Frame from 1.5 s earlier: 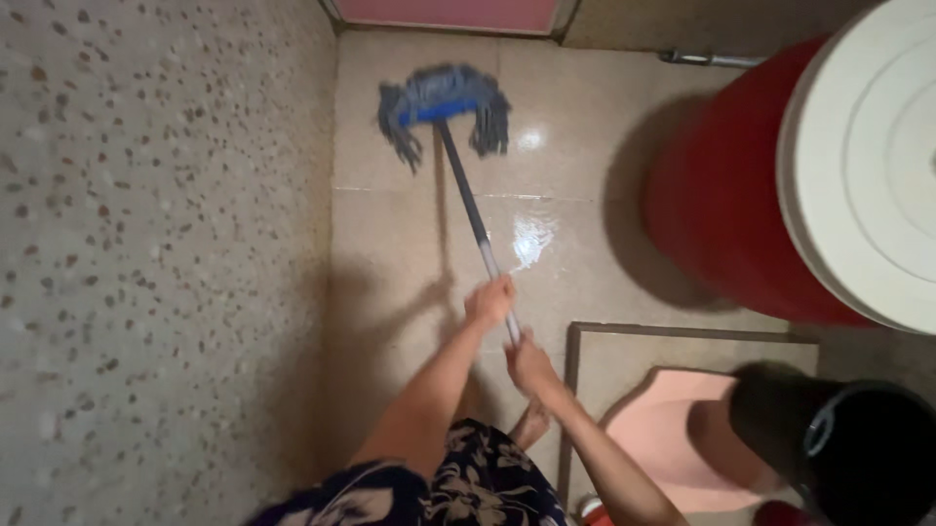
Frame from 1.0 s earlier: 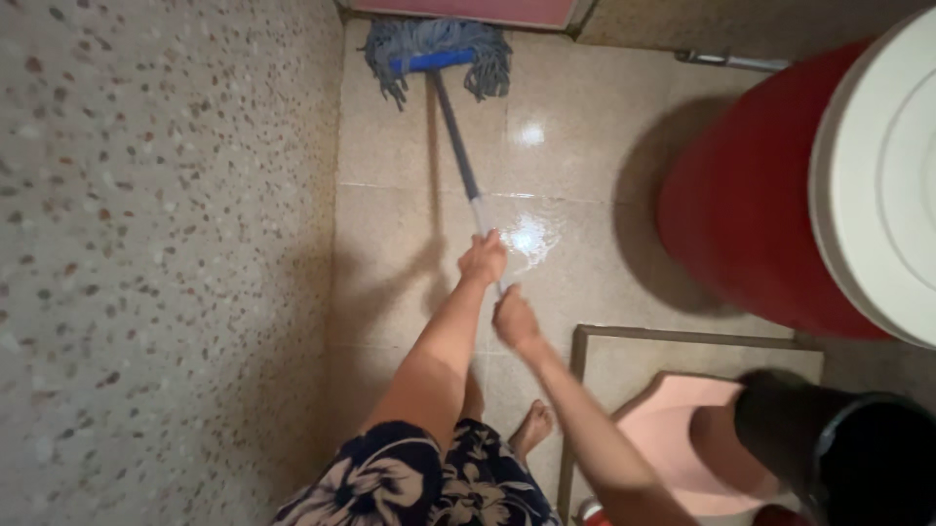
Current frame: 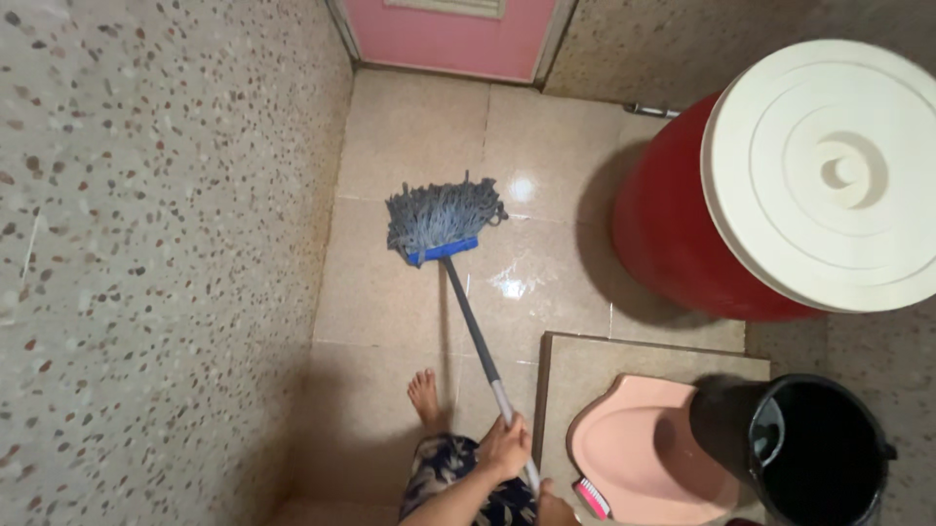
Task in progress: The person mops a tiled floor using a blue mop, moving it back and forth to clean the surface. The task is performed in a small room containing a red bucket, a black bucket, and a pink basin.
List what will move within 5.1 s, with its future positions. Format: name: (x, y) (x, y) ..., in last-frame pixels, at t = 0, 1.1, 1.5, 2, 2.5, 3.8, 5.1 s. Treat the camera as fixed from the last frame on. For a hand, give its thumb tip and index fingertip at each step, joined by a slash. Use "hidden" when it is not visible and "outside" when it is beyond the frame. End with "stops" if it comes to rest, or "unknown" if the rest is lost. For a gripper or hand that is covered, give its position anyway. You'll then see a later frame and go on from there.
blue mop with grey strings: (472, 326) (400, 152) (388, 154) (420, 268) (446, 332) (419, 207) (495, 378)
left hand: (529, 429)/(523, 415) (445, 268)/(434, 231) (416, 258)/(412, 232) (484, 400)/(474, 367) (511, 461)/(507, 437) (439, 260)/(439, 266) outside/(579, 525)
right hand: (542, 499)/(547, 471) (434, 293)/(442, 277) (401, 302)/(417, 285) (477, 461)/(484, 418) (506, 517)/(521, 508) (428, 291)/(437, 287) outside

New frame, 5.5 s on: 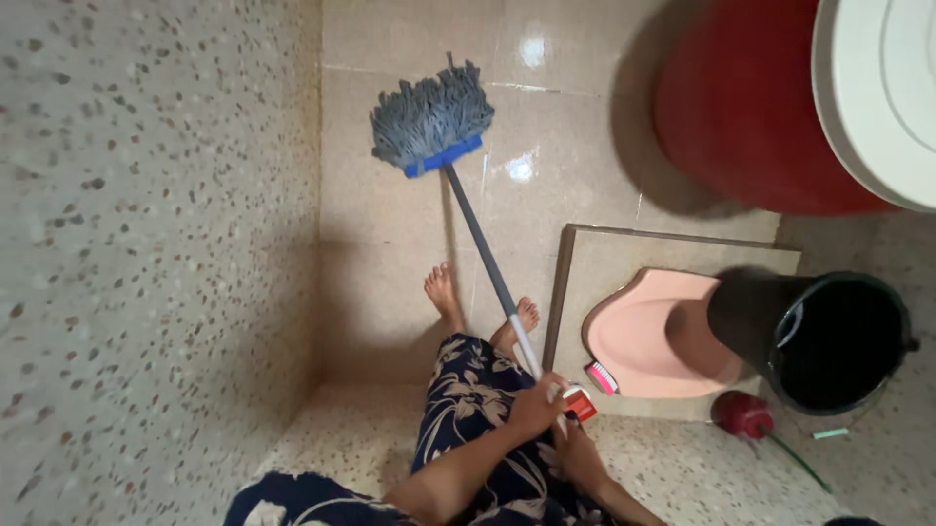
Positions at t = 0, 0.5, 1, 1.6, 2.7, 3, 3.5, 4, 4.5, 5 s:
blue mop with grey strings: (481, 244) (395, 90) (389, 73) (453, 174) (501, 207) (475, 119) (446, 48) (478, 104) (543, 263) (540, 251)
left hand: (565, 395)/(561, 384) (454, 214)/(437, 184) (437, 181)/(410, 151) (524, 316)/(492, 284) (583, 357)/(534, 306) (524, 265)/(489, 218) (477, 157)/(448, 111) (522, 233)/(491, 194) (608, 415)/(566, 365) (596, 415)/(557, 365)
right hand: (554, 425)/(556, 424) (449, 241)/(449, 253) (429, 210)/(427, 220) (518, 341)/(523, 341) (566, 393)/(561, 402) (516, 290)/(534, 283) (471, 177)/(471, 197) (518, 262)/(522, 275) (607, 454)/(600, 460) (586, 452)/(585, 456)

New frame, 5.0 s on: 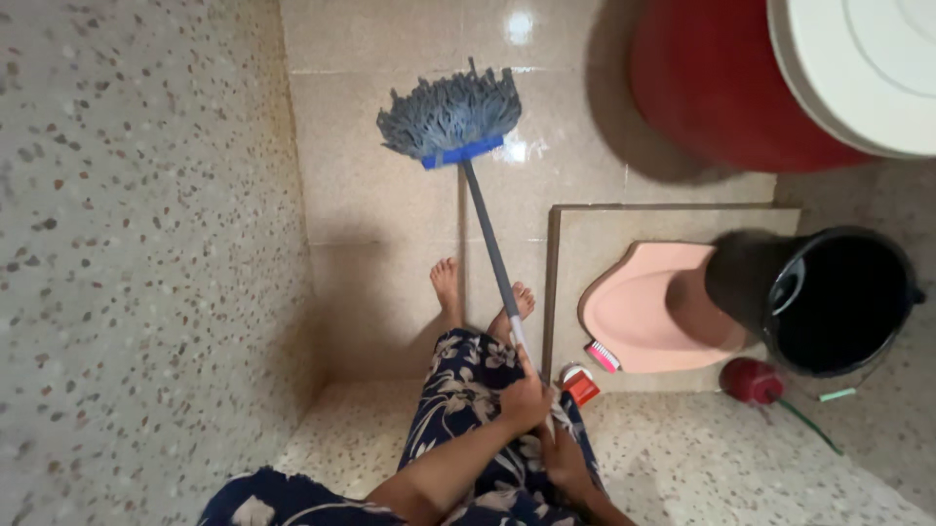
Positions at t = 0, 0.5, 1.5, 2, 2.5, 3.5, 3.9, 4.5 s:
blue mop with grey strings: (488, 238) (448, 106) (472, 173) (518, 311) (520, 254) (533, 91) (540, 164) (554, 344)
left hand: (549, 388)/(511, 345) (482, 235)/(456, 195) (521, 315)/(487, 272) (564, 462)/(528, 409) (546, 402)/(521, 356) (537, 188)/(522, 151) (560, 319)/(544, 281) (606, 519)/(584, 462)
right hand: (542, 423)/(545, 427) (477, 268)/(486, 274) (520, 352)/(513, 368) (554, 498)/(549, 519) (531, 447)/(526, 452) (526, 226)/(522, 227) (553, 351)/(559, 347) outside

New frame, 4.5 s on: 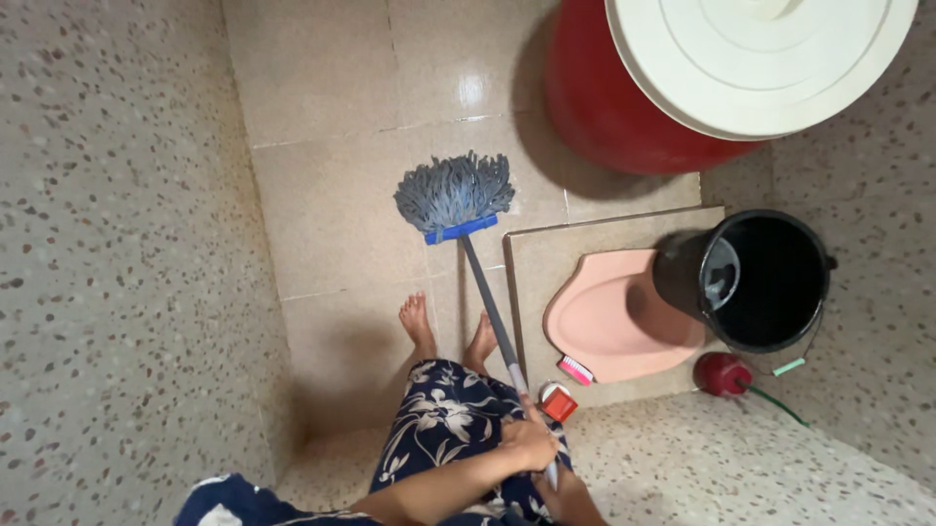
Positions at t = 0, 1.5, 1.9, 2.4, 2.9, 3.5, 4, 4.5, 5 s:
blue mop with grey strings: (490, 302) (426, 99) (448, 175) (488, 296) (493, 278) (406, 112) (404, 128) (448, 221) (500, 360)
left hand: (551, 444)/(529, 401) (477, 197)/(441, 160) (518, 317)/(485, 274) (563, 449)/(519, 395) (561, 431)/(520, 374) (472, 218)/(435, 184) (459, 204)/(423, 175) (533, 356)/(510, 340) (608, 498)/(563, 450)
right hand: (531, 474)/(541, 455) (464, 215)/(478, 229) (506, 345)/(514, 351) (552, 488)/(564, 475) (552, 469)/(559, 446) (472, 262)/(477, 255) (457, 241)/(469, 238) (533, 401)/(544, 397) outside

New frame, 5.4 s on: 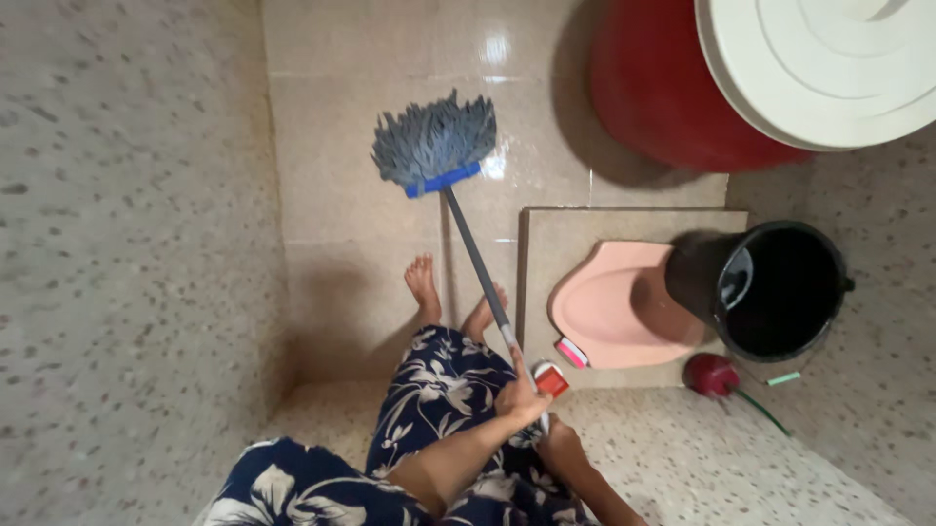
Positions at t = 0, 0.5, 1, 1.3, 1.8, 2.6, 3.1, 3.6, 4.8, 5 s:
blue mop with grey strings: (477, 260) (418, 143) (388, 67) (383, 75) (407, 135) (466, 240) (376, 125) (360, 47) (488, 254) (490, 252)
left hand: (545, 395)/(506, 344) (493, 263)/(455, 232) (433, 117)/(398, 89) (428, 129)/(394, 103) (497, 269)/(457, 237) (560, 360)/(520, 331) (471, 240)/(436, 216) (451, 104)/(405, 85) (603, 379)/(554, 346) (600, 379)/(549, 344)
right hand: (542, 437)/(544, 419) (502, 310)/(507, 300) (423, 143)/(438, 143) (418, 158)/(437, 154) (491, 295)/(496, 291) (573, 405)/(574, 388) (473, 275)/(479, 265) (448, 132)/(463, 144) (603, 418)/(614, 401) (614, 425)/(620, 412)

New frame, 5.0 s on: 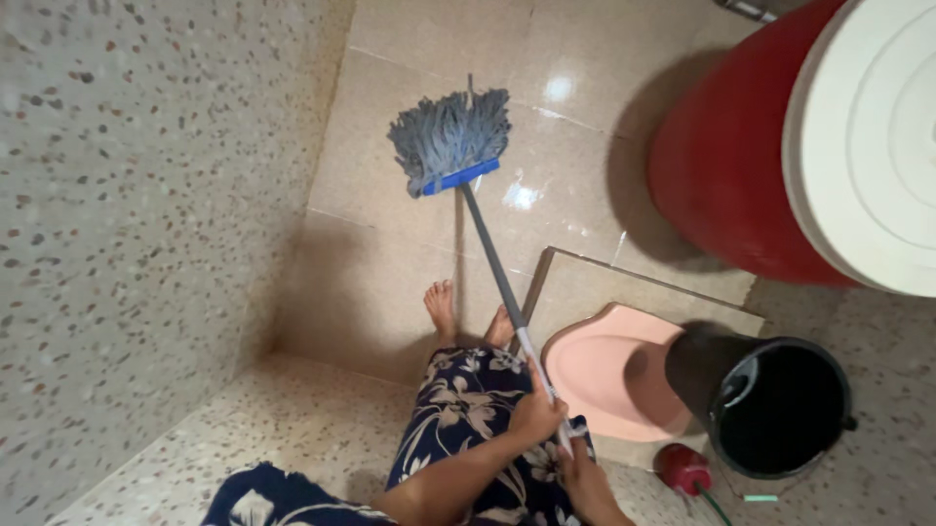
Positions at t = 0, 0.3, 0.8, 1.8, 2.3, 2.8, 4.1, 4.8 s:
blue mop with grey strings: (493, 259) (480, 239) (401, 69) (463, 217) (471, 249) (453, 135) (490, 240) (521, 351)
left hand: (558, 404)/(521, 359) (537, 390)/(504, 346) (428, 162)/(404, 129) (515, 365)/(490, 320) (493, 393)/(472, 352) (479, 272)/(455, 237) (535, 390)/(527, 378) outside/(520, 468)
right hand: (559, 449)/(568, 440) (532, 436)/(538, 416) (415, 193)/(431, 192) (501, 395)/(512, 394) (484, 436)/(489, 439) (472, 314)/(486, 307) (518, 447)/(532, 443) outside

